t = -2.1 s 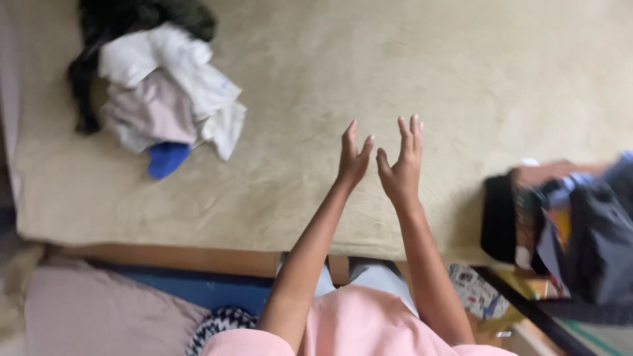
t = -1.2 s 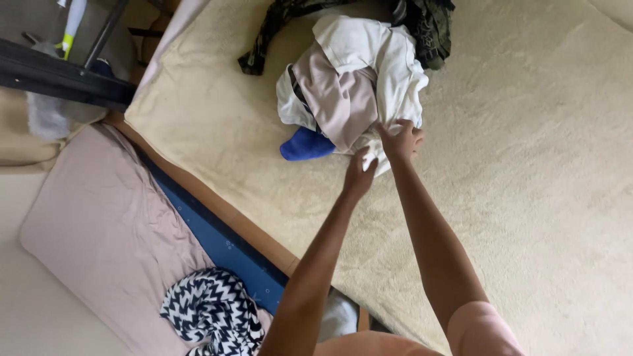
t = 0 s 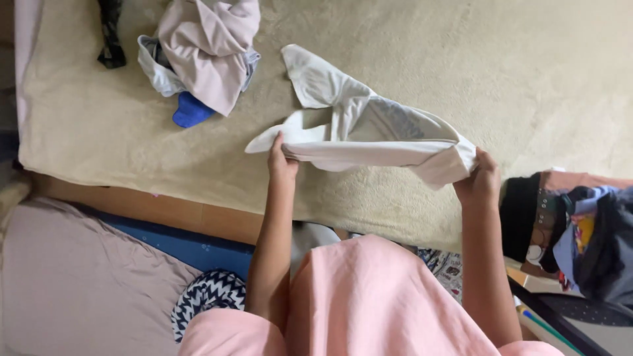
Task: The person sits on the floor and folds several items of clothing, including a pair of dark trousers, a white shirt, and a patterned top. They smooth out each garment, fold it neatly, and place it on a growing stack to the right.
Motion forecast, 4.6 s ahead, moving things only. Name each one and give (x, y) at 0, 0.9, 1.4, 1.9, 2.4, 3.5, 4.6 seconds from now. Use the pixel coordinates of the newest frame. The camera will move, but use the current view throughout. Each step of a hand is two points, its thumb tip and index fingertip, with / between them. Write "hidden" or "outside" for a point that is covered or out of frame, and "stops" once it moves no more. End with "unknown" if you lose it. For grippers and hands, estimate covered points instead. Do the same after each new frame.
white T-shirt: (366, 129) (520, 40) (403, 133) (439, 115) (438, 20) (412, 129) (427, 117)
left hand: (281, 132)/(287, 128) outside (287, 161)/(289, 147) (292, 69)/(290, 66) outside (313, 132)/(291, 117) (316, 120)/(311, 127)
right hand: (479, 152)/(466, 145) outside (459, 218)/(459, 217) (525, 194)/(525, 177) unknown

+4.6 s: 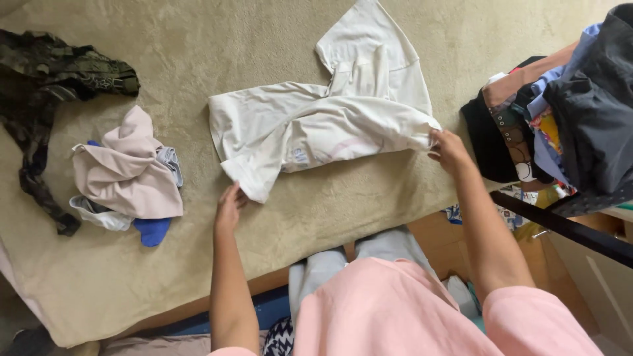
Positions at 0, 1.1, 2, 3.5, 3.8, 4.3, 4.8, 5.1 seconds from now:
white T-shirt: (331, 117) (325, 116) (336, 121) (281, 48) (337, 108) (341, 113) (338, 126) (346, 165)
left hand: (239, 180)/(245, 183) (227, 179)/(215, 178) (218, 179)/(212, 175) (36, 126)/(51, 99) (174, 186)/(182, 184) (247, 187)/(236, 188) (206, 207)/(206, 202) (237, 247)/(234, 240)
right hand: (432, 128)/(426, 132) (417, 109)/(421, 121) (449, 137)/(442, 131) (547, 27)/(540, 43) (459, 141)/(461, 145) (456, 155)/(457, 159) (466, 166)/(465, 169) (461, 211)/(465, 210)

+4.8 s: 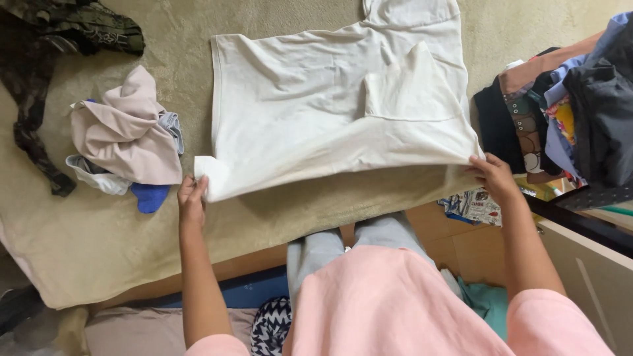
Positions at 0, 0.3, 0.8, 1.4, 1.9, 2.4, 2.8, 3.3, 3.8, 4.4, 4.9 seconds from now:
white T-shirt: (346, 107) (350, 150) (350, 150) (357, 141) (354, 140) (353, 139) (353, 133) (356, 127) (362, 134) (352, 161) (347, 170)
left hand: (206, 180)/(207, 175) (235, 224)/(232, 217) (249, 210)/(245, 213) (219, 180)/(221, 180) (220, 166)/(220, 166) (248, 165)/(232, 153) (346, 164)/(358, 152) (285, 116)/(283, 99) (260, 119)/(252, 101) (246, 191)/(250, 177) (237, 198)/(225, 188)
right hand: (472, 157)/(470, 161) (461, 204)/(466, 203) (418, 138)/(433, 125) (454, 91)/(458, 92) (457, 128)/(456, 125) (443, 158)/(449, 156) (424, 168)/(418, 169) (434, 97)/(438, 85) (447, 79)/(457, 76) (452, 185)/(452, 175) (460, 181)/(460, 182)

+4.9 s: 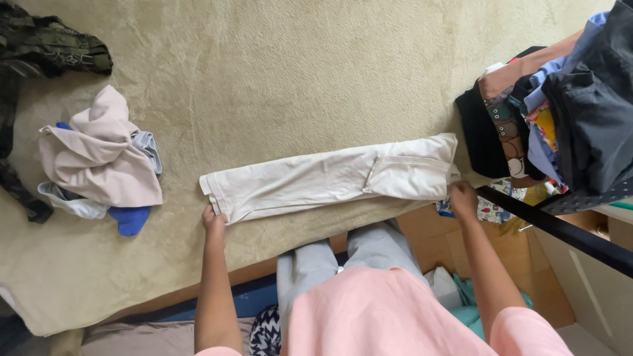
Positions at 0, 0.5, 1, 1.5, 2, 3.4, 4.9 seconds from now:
white T-shirt: (334, 178) (338, 176) (370, 174) (373, 174) (338, 179) outside (630, 111)
left hand: (224, 213)/(212, 203) (235, 198)/(227, 196) (321, 208)/(316, 188) (311, 189)/(283, 176) (306, 184)/(305, 181) (559, 118)/(595, 71) (626, 109)/outside
right hand: (448, 185)/(448, 184) (440, 173)/(451, 165) (434, 174)/(440, 168) (435, 174)/(441, 164) (351, 196)/(364, 163) outside outside

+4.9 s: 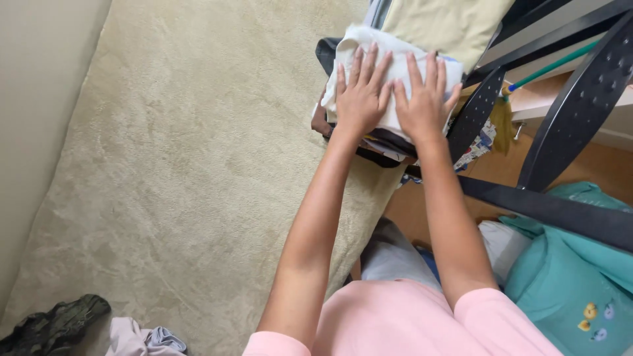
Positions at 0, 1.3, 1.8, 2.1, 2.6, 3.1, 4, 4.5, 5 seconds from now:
white T-shirt: (394, 79) hidden hidden hidden hidden hidden (392, 167) stops
dark green patterned top: (59, 326) (59, 326) (59, 326) (59, 326) outside outside (277, 295) (290, 297) (292, 293)
pale pink garment: (129, 339) (129, 339) (129, 339) (129, 339) (129, 339) outside outside stops
left hand: (392, 79)/(393, 46) (221, 317)/(183, 339) outside outside outside outside (296, 328)/(286, 319) (278, 312)/(274, 296) outside/(219, 347)
right hand: (398, 80)/(410, 54) (220, 329)/(196, 322) outside outside (174, 351)/(168, 346) outside (308, 276)/(292, 263) (279, 303)/(263, 263) (296, 228)/(292, 220)

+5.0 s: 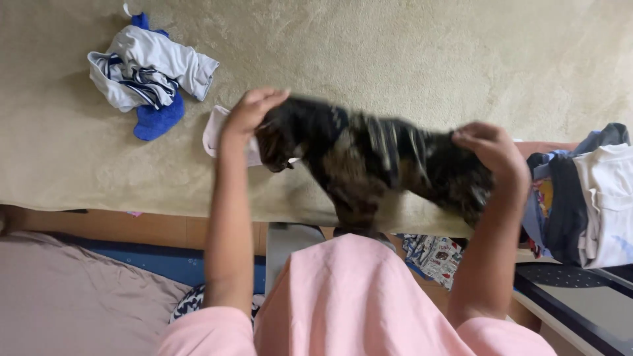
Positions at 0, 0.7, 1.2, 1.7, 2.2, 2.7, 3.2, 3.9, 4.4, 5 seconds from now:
dark green patterned top: (371, 158) (367, 129) (362, 124) (364, 124) (364, 128) (376, 142) (401, 113) (400, 100) (401, 95) (401, 104)
left hand: (288, 105)/(288, 103) (335, 177)/(326, 176) (287, 136)/(291, 139) (342, 197)/(338, 170) (345, 157)/(346, 161) (307, 172)/(314, 150) (216, 26)/(235, 3) (339, 195)/(324, 179) (336, 194)/(330, 186) (178, 145)/(207, 120)
right hand: (456, 142)/(458, 136) (367, 186)/(382, 176) (365, 172)/(369, 172) (337, 167)/(336, 171) (379, 170)/(399, 144) (468, 161)/(467, 149) unknown

